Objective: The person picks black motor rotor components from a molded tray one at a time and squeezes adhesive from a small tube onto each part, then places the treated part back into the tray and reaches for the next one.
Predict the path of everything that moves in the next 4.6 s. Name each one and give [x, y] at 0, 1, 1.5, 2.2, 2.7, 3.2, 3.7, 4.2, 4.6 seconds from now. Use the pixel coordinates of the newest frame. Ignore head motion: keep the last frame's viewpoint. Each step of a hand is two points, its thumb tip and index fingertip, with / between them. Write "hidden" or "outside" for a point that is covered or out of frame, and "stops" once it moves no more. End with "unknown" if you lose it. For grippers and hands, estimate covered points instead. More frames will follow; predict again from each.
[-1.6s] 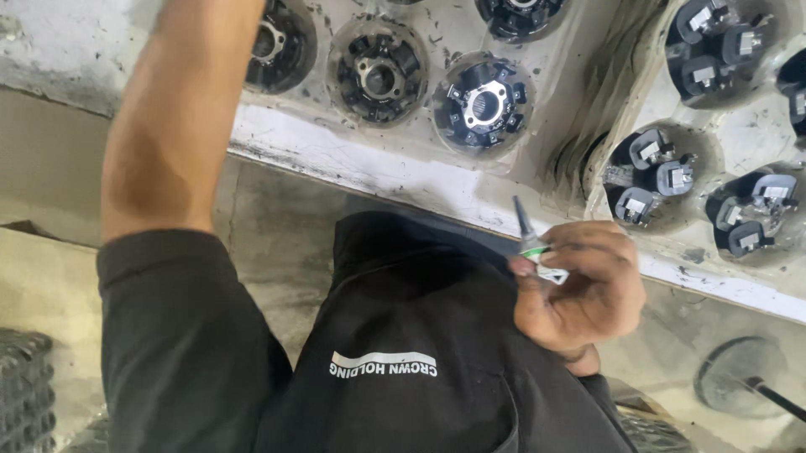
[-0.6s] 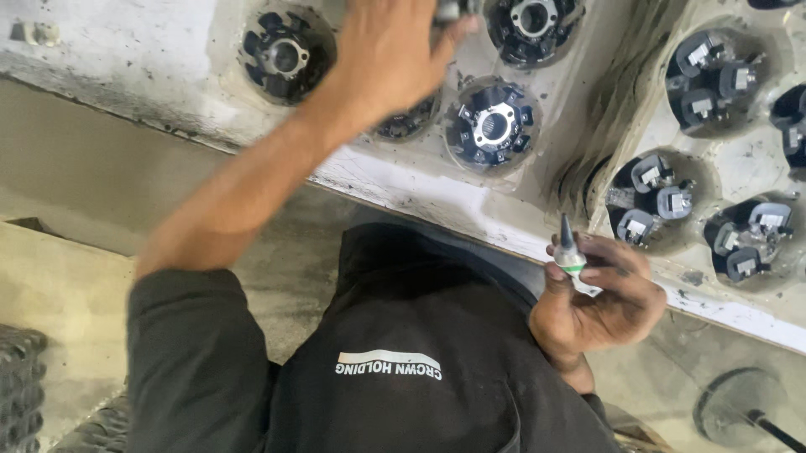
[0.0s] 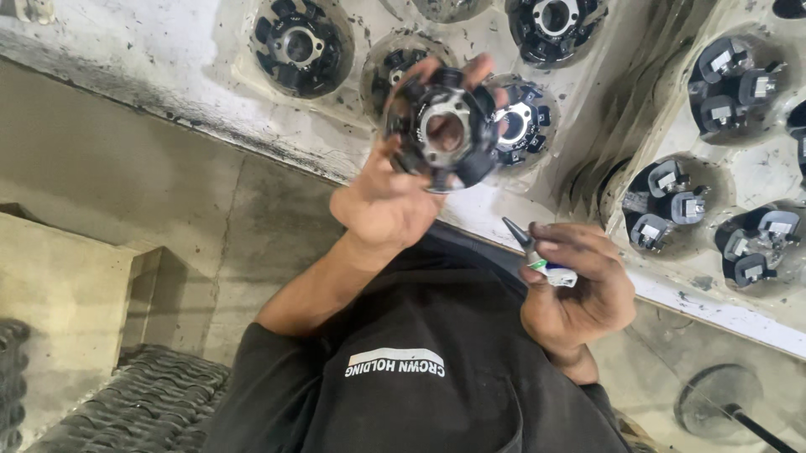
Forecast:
small adhesive tube with nozzle: [539, 262] [518, 271] [511, 270] [533, 267] [528, 274] [527, 274] [542, 269] [571, 267] [548, 260]
black motor rotor: [443, 131] [478, 212] [474, 205] [468, 193] [477, 201] [481, 201] [472, 144] [461, 80] [451, 19]
black motor rotor: [397, 76] [397, 76] [397, 76] [397, 76] [397, 76] [397, 76] [397, 76] [397, 76] [420, 122]
left hand: [424, 188]/[442, 70] [490, 238]/[529, 188] [481, 229]/[524, 176] [428, 178]/[474, 146] [438, 174]/[485, 164] [439, 163]/[495, 169] unknown
right hand: [531, 255]/[552, 250] [513, 264]/[527, 251] [507, 265]/[524, 256] [523, 260]/[551, 258] [516, 271]/[550, 265] [519, 272]/[548, 266] [528, 270]/[557, 263] [572, 269]/[577, 250] [538, 257]/[552, 249]

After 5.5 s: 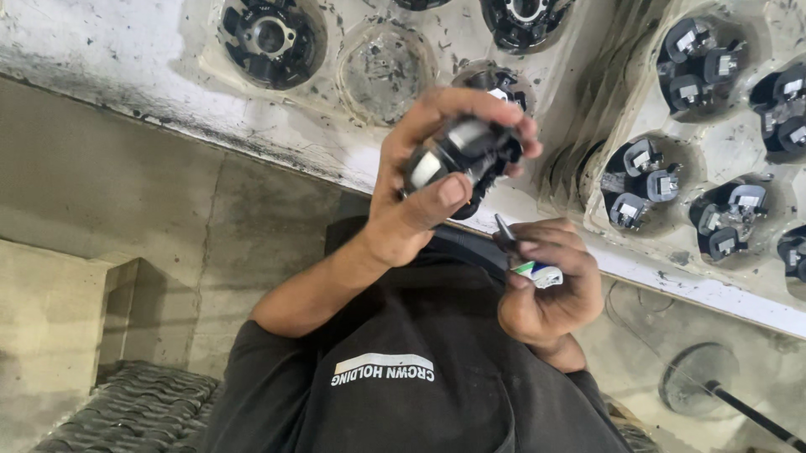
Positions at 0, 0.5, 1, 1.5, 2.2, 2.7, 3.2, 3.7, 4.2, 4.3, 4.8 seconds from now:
small adhesive tube with nozzle: [525, 264] [506, 268] [499, 267] [501, 270] [524, 274] [524, 275] [529, 259] [522, 255] [544, 252] [554, 248] [539, 256]
black motor rotor: [461, 164] [473, 204] [471, 193] [457, 176] [471, 190] [472, 188] [431, 150] [395, 82] [403, 72] stops
black motor rotor: [496, 88] [496, 88] [496, 88] [496, 88] [496, 88] [496, 88] [496, 88] [496, 88] [496, 88] [496, 88] [490, 121]
left hand: [456, 193]/[495, 123] [466, 209]/[519, 173] [469, 192]/[515, 166] [412, 146]/[478, 142] [420, 139]/[489, 151] [429, 138]/[494, 154] [372, 122]/[440, 110] [386, 34]/[400, 38] [380, 60]/[417, 32] [409, 86]/[440, 63] [508, 154]/[477, 119]
right hand: [517, 261]/[535, 248] [503, 261]/[512, 255] [500, 264]/[508, 256] [496, 265]/[511, 260] [519, 266]/[534, 256] [516, 263]/[522, 262] [526, 260]/[529, 245] [514, 258]/[524, 242] [533, 254]/[548, 237] [539, 249]/[555, 235] [527, 259]/[545, 243]

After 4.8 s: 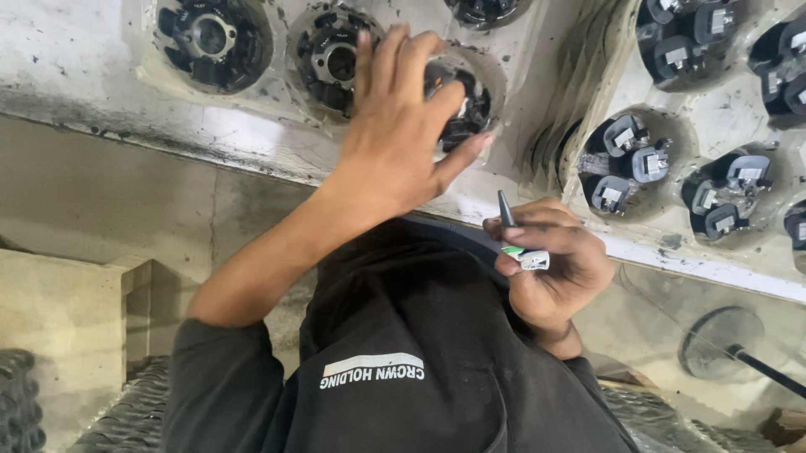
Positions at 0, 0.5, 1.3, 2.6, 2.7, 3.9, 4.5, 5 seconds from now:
small adhesive tube with nozzle: [516, 248] [527, 206] [501, 260] [498, 272] [498, 271] [515, 269] [503, 246] [572, 244]
black motor rotor: [453, 106] [426, 193] [429, 199] [448, 200] [439, 197] [447, 193] [430, 172] [472, 106]
left hand: [481, 137]/[446, 102] [455, 235]/[416, 173] [389, 208]/[451, 149] [441, 194]/[477, 153] [415, 177]/[460, 146] [400, 135]/[468, 137] [381, 122]/[445, 121] [480, 62]/[484, 61]
right hand: [503, 252]/[523, 234] [513, 215]/[533, 197] [487, 269]/[514, 234] [495, 262]/[496, 256] [489, 263]/[496, 256] [506, 254]/[519, 257] [502, 245]/[505, 236] [578, 266]/[577, 237]

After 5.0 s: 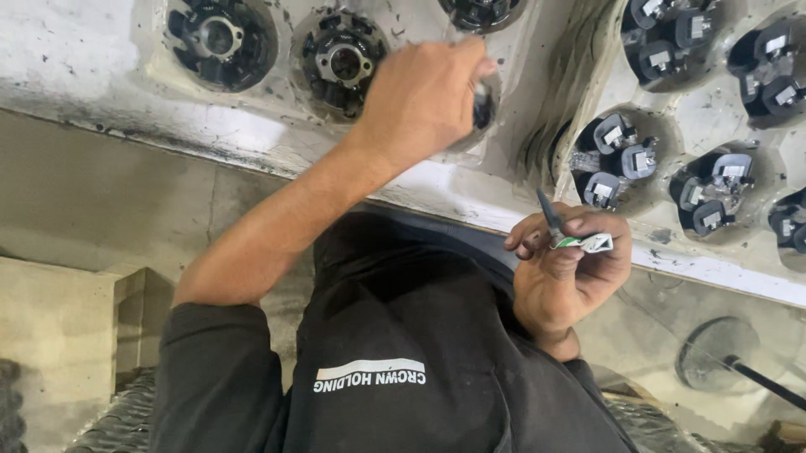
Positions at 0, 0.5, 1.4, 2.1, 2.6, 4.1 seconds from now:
small adhesive tube with nozzle: [567, 238] [573, 236] [546, 248] [518, 274] [512, 272] [522, 262]
black motor rotor: [469, 106] [444, 96] stops
black motor rotor: [480, 8] outside [468, 117] [480, 192] [469, 204] [467, 179]
left hand: [476, 67]/[480, 66] [504, 2]/outside [427, 160]/[463, 27] [462, 214]/[509, 160] [480, 219]/[516, 156] [423, 138]/[478, 134]
right hand: [572, 258]/[571, 232] [581, 249]/[579, 230] [534, 252]/[552, 235] [510, 266]/[519, 260] [512, 262]/[505, 256] [512, 242]/[519, 249]

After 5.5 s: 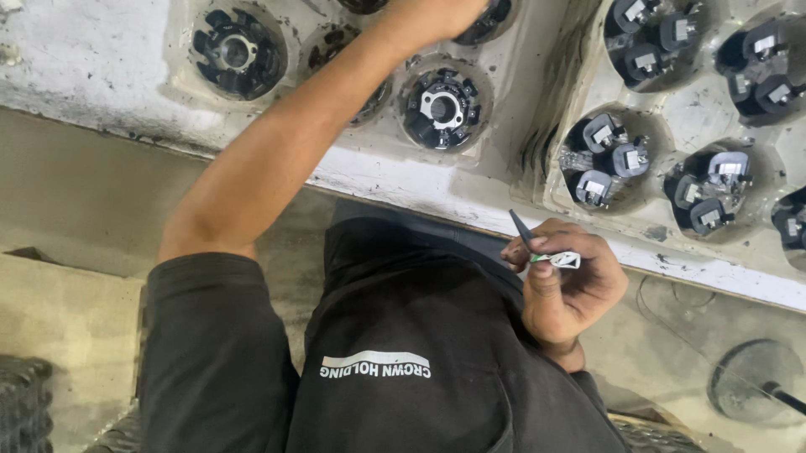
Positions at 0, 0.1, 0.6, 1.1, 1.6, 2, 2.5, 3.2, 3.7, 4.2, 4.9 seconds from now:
small adhesive tube with nozzle: [539, 253] [544, 251] [531, 227] [513, 215] [517, 205] [502, 204] [492, 193] [496, 190] [502, 212] [490, 232] [487, 236]
right hand: [540, 261]/[542, 244] [545, 255]/[547, 240] [530, 230]/[533, 222] [508, 217]/[522, 206] [518, 200]/[527, 184] [498, 204]/[516, 176] [493, 202]/[521, 179] [500, 200]/[527, 197] [503, 223]/[535, 221] [491, 248]/[519, 234] [488, 251]/[507, 240]

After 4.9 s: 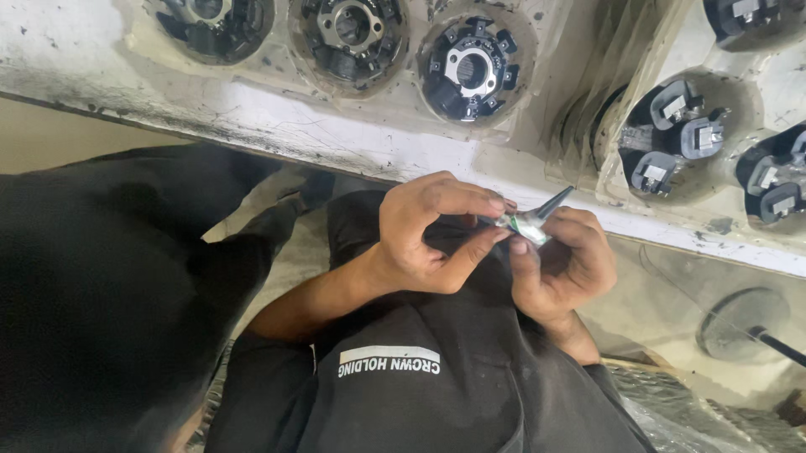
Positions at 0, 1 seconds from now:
small adhesive tube with nozzle: [525, 224] [497, 219]
left hand: [501, 228]/[491, 204] [480, 214]/[476, 192]
right hand: [520, 236]/[542, 224] [489, 233]/[519, 218]

